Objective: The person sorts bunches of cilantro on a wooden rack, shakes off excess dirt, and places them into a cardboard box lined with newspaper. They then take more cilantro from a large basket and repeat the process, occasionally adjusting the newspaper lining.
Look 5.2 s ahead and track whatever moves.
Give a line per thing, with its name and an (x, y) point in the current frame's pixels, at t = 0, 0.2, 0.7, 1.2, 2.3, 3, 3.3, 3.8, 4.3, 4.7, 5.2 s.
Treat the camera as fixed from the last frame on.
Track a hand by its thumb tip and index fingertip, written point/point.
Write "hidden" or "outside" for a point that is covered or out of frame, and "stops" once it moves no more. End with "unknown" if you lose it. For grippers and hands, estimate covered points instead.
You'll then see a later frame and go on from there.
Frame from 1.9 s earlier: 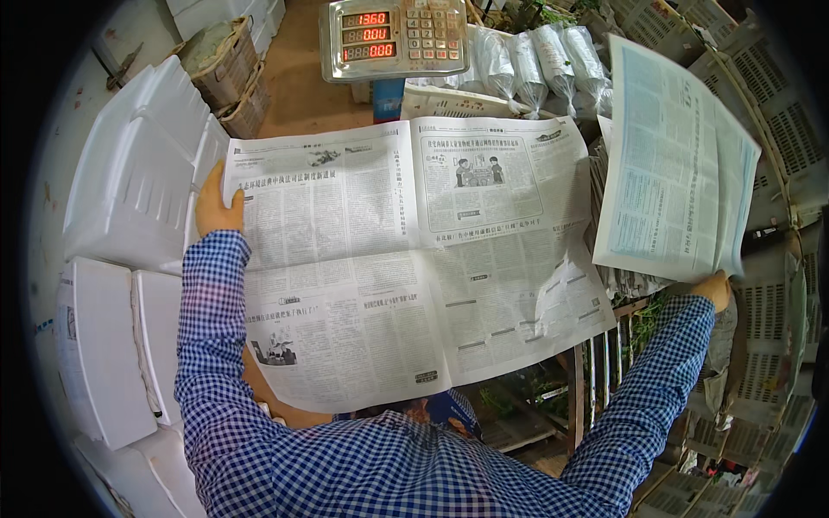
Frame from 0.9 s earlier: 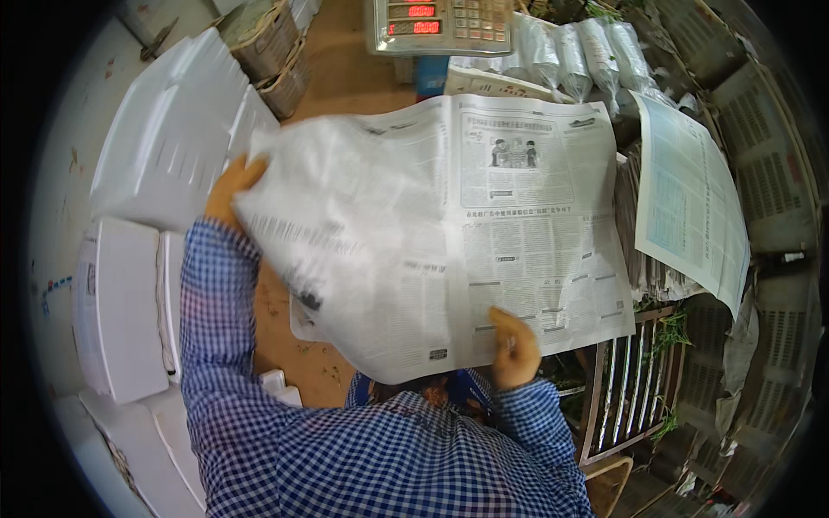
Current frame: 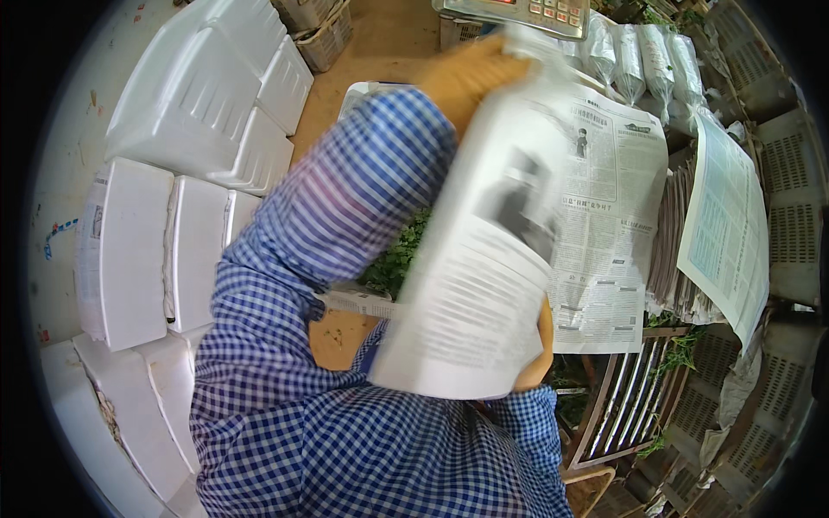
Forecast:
newspaper sheet with red masthead and photo: (525, 233) (596, 217) (625, 228) (486, 182) (495, 186) (573, 313) stops
bunch of cilantro with roots: hidden hidden hidden hidden (549, 488) (549, 488) (549, 488) (558, 480) (560, 479) (562, 480) (575, 491)
left hand: (533, 63)/(544, 60) (538, 137)/(536, 106) (547, 130)/(519, 120) (355, 227)/(353, 216) (434, 186)/(453, 159) (572, 444)/(589, 445) (588, 447)/(606, 449) (586, 446)/(603, 445) (588, 447)/(603, 446) (586, 446)/(603, 445) (589, 458)/(603, 458)
right hand: (526, 321)/(546, 297) (571, 334)/(575, 323) (570, 358)/(577, 340) (578, 287)/(584, 268) (530, 265)/(548, 247) (484, 488)/(484, 487) (513, 470)/(513, 469) (519, 456)/(517, 463) (521, 450)/(518, 462) (522, 452)/(518, 464) (535, 479)/(529, 478)

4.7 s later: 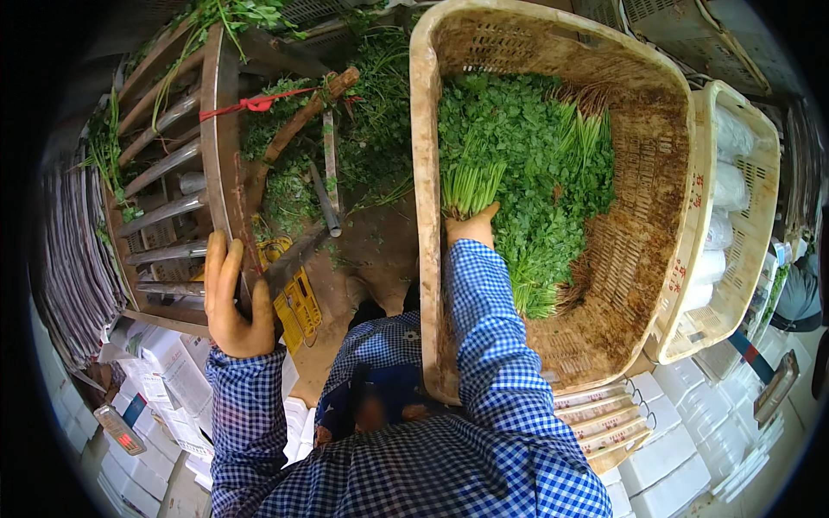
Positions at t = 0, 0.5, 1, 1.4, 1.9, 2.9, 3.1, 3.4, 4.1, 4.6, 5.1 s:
bunch of cilantro with roots: (471, 181) (490, 163) (508, 160) (522, 153) (518, 141) (515, 138) (518, 136) (518, 136) (511, 137) (510, 141) (510, 153)
left hand: (250, 283)/(232, 241) (248, 295)/(232, 260) (508, 193)/(476, 199) (475, 179)/(472, 179) (455, 159)/(463, 163) (459, 154)/(467, 154) (463, 155)/(468, 154) (464, 158)/(466, 156) (460, 159)/(467, 158) (463, 166)/(469, 168) (473, 190)/(412, 188)
right hand: (454, 223)/(501, 208) (513, 200)/(533, 189) (500, 203)/(514, 187) (533, 232)/(521, 223) (461, 222)/(485, 210) (452, 210)/(470, 205) (450, 211)/(466, 199) (443, 204)/(478, 194) (434, 190)/(451, 181) (495, 191)/(450, 176) (521, 196)/(459, 177)

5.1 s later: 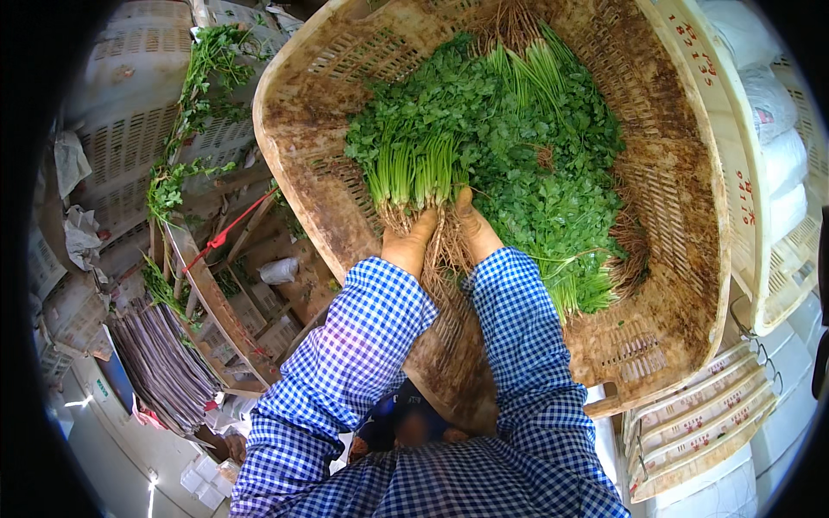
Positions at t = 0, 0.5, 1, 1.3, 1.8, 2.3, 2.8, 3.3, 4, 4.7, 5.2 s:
bunch of cilantro with roots: (414, 162) (410, 158) (402, 144) (401, 144) (381, 121) (390, 183) (272, 350) (210, 308) (219, 306) stops
clump of loose cilantro scraps: (166, 194) (166, 194) (166, 194) (166, 194) (166, 194) (166, 194) (166, 194) (166, 194) (166, 194) (149, 201) (166, 116)
left hand: (433, 209)/(396, 227) (423, 208)/(431, 205) (392, 190)/(416, 180) (393, 190)/(417, 180) (334, 191)/(369, 162) (348, 369)/(372, 316) (333, 460)/(330, 422) (258, 358)/(259, 345) (268, 361)/(268, 341) (272, 363)/(270, 340) (268, 368)/(265, 349)
right hand: (472, 194)/(436, 195) (463, 196)/(443, 190) (466, 194)/(459, 194) (440, 196)/(444, 198) (455, 224)/(454, 232) (481, 229)/(459, 222) (333, 385)/(295, 373) (236, 137)/(254, 124) (151, 317)/(135, 304) (157, 161)/(153, 147) (196, 109)/(198, 95)

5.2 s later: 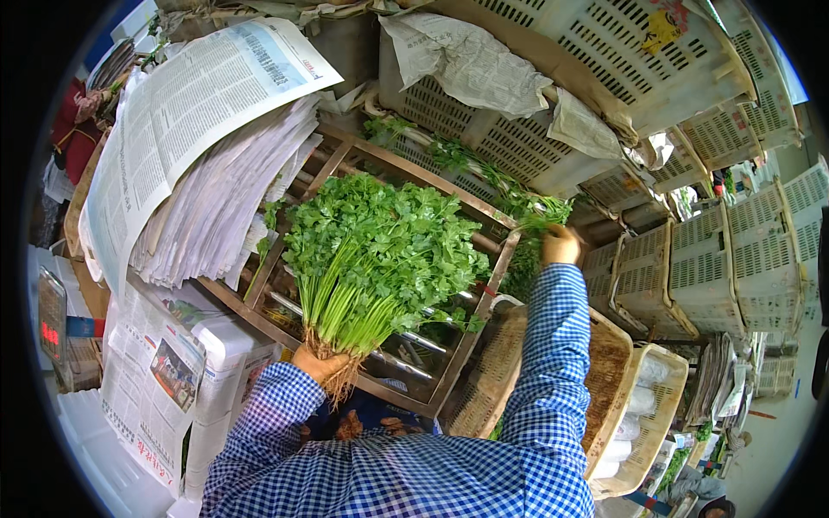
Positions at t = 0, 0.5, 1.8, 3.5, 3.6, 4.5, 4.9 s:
bunch of cilantro with roots: (369, 272) (369, 274) (363, 267) (360, 224) (368, 222) (455, 209) (481, 232)
left hand: (347, 357)/(340, 334) (350, 357)/(341, 334) (364, 354)/(369, 332) (407, 293)/(364, 189) (412, 285)/(370, 183) (312, 297)/(295, 257) (310, 298)/(299, 264)
right hand: (541, 233)/(544, 226) (426, 327)/(419, 284) (341, 389)/(302, 341) (388, 232)/(386, 211) (394, 225)/(391, 204) (550, 162)/(559, 153) (588, 166)/(593, 148)

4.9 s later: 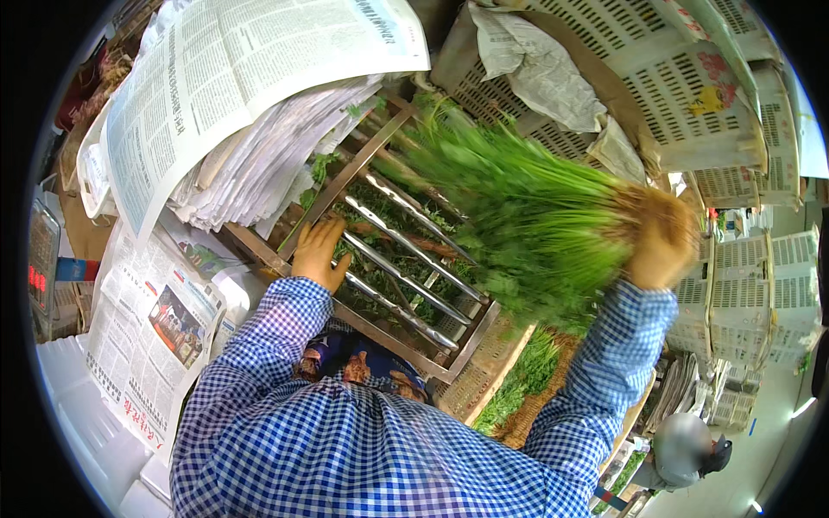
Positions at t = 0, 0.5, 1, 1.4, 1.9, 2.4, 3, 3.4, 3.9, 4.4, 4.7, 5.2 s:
bunch of cilantro with roots: (551, 227) (513, 206) (498, 284) (362, 405) (405, 284) (408, 285) (418, 266) (398, 264) stops
left hand: (345, 256)/(339, 220) (343, 256)/(335, 220) (351, 250)/(334, 210) (408, 342)/(419, 352) (380, 263)/(368, 214) (389, 283)/(382, 243) (401, 284)/(405, 232) (404, 317)/(424, 286) (412, 316)/(433, 285) (418, 270)/(427, 246) (401, 260)/(406, 247) (443, 243)/(463, 227)
right hand: (637, 196)/(643, 183) (621, 202)/(620, 195) (547, 317)/(563, 300) (429, 410)/(433, 395) (472, 230)/(485, 216) (425, 302)/(449, 278) (473, 269)/(487, 251) (444, 244)/(447, 249) (438, 253)/(453, 245) (441, 260)/(449, 252) (446, 253)/(454, 243) (442, 263)/(444, 253)

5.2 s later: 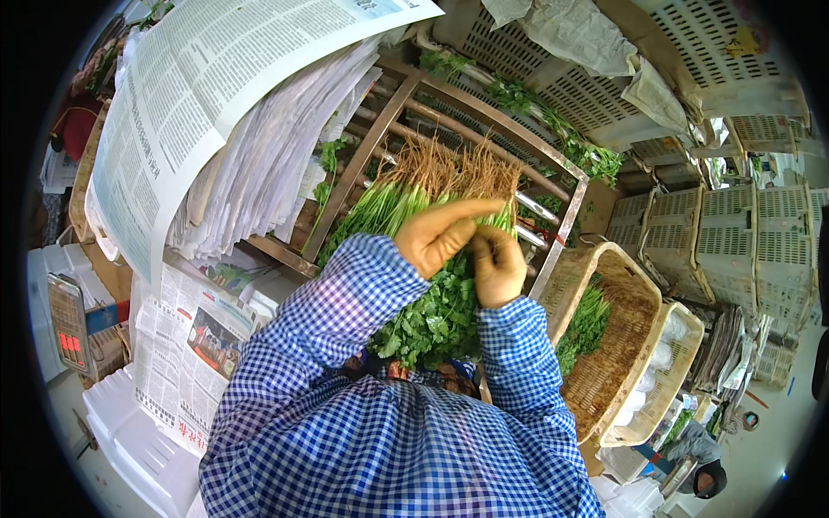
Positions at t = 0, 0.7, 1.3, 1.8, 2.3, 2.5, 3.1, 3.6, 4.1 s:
left hand: (475, 227)/(496, 201) (475, 272)/(485, 257) (465, 244)/(464, 232) (451, 239)/(447, 223) (441, 246)/(443, 220) (434, 238)/(435, 199) (442, 237)/(448, 208) (444, 249)/(436, 212) (432, 240)/(436, 199)
right hand: (478, 239)/(479, 228) (577, 225)/(590, 205) (499, 220)/(499, 221) (482, 217)/(487, 196) (484, 206)/(492, 186) (462, 210)/(470, 176) (467, 218)/(466, 196) (471, 212)/(470, 188) (456, 223)/(461, 196)

